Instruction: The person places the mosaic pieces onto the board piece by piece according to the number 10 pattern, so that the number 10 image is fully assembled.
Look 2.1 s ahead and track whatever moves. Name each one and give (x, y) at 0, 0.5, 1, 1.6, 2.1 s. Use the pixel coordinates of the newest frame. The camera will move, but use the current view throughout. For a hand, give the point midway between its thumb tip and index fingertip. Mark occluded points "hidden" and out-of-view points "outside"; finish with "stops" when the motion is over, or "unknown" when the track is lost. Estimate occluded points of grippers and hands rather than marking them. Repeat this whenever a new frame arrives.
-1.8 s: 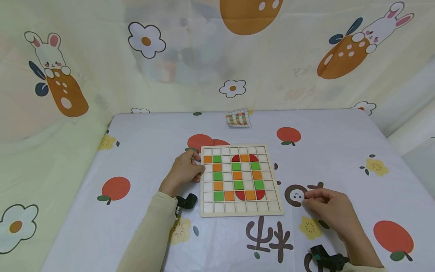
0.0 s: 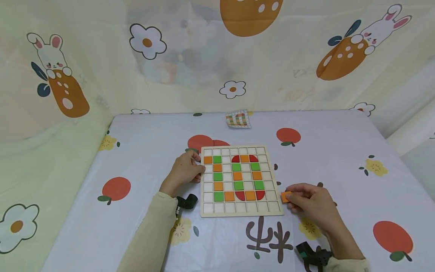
orange square mosaic tile: (286, 197) (265, 192) (245, 192) (217, 194) (209, 195)
right hand: (290, 190) (272, 186) (252, 187) (224, 188) (217, 190)

